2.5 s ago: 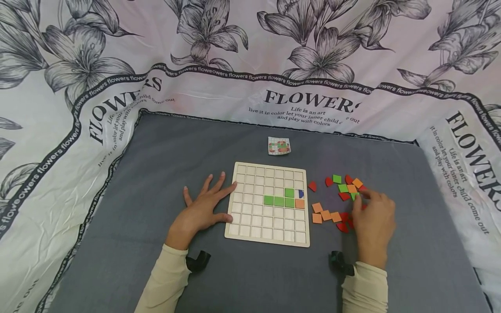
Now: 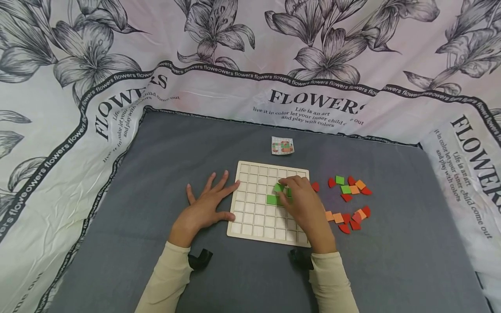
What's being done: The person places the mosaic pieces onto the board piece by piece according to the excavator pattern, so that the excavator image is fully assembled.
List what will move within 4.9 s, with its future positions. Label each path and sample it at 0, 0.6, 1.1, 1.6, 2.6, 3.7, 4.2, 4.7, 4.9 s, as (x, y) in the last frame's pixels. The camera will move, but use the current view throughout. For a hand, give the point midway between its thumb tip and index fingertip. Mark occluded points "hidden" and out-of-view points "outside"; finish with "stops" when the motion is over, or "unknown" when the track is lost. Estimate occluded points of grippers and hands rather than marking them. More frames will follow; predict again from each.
red quarter-circle tile: (347, 197) (347, 197) (347, 197) (347, 197) hidden (340, 197) (318, 191) (294, 191) (288, 190)
right hand: (284, 188) (276, 191) (275, 191) (287, 186) (348, 192) (342, 199) (321, 194) (300, 194) (295, 193)

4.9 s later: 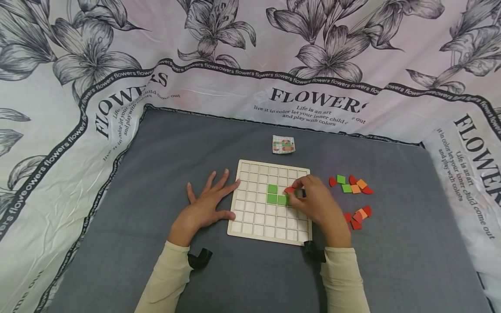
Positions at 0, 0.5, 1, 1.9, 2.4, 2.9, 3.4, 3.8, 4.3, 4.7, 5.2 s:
right hand: (295, 192) (289, 190) (288, 191) (292, 188) (301, 187) (310, 186) (319, 187) (331, 193) (324, 188) (317, 186) (319, 188)

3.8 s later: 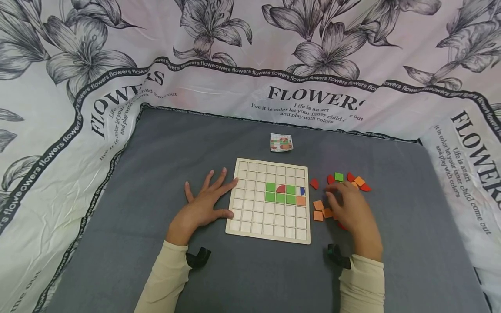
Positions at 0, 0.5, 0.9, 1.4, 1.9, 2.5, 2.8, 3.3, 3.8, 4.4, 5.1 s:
red quarter-circle tile: (314, 184) (314, 184) (314, 184) (314, 185) (315, 187) (291, 194) (278, 201) (268, 207) stops
right hand: (329, 191) (322, 186) (315, 184) (317, 186) (320, 186) (295, 196) (282, 202) (272, 208) (271, 210) (272, 210) (291, 205)

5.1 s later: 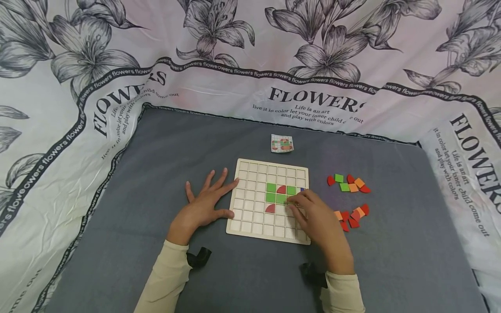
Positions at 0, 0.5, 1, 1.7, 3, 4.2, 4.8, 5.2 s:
orange square tile: (318, 206) (318, 206) (317, 206) (317, 204) (284, 208) (279, 209) stops
right hand: (292, 205) (321, 202) (321, 207) (320, 204) (288, 209) (281, 211) (287, 212) (309, 210)

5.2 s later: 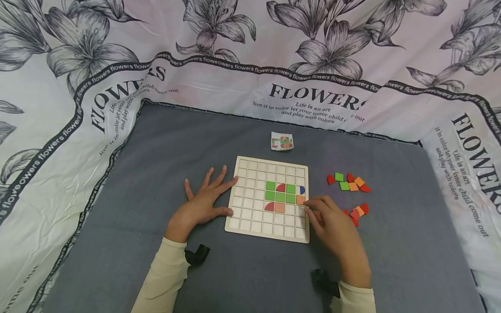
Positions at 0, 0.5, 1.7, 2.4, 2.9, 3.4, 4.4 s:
orange square tile: (317, 215) (317, 215) (315, 212) (297, 209) (290, 210) stops
right hand: (308, 209) (320, 214) (318, 211) (300, 209) (293, 211) stops

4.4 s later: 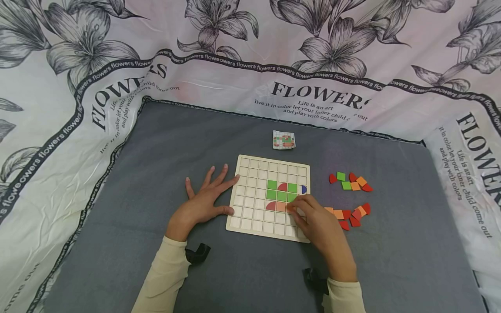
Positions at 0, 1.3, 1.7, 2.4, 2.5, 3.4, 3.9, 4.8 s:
red quarter-circle tile: (347, 214) hidden (346, 214) (347, 214) (346, 214) (344, 210) (327, 206) (302, 209)
right hand: (292, 212) (348, 212) (349, 214) (348, 213) (348, 213) (343, 208) (329, 204) (302, 211)

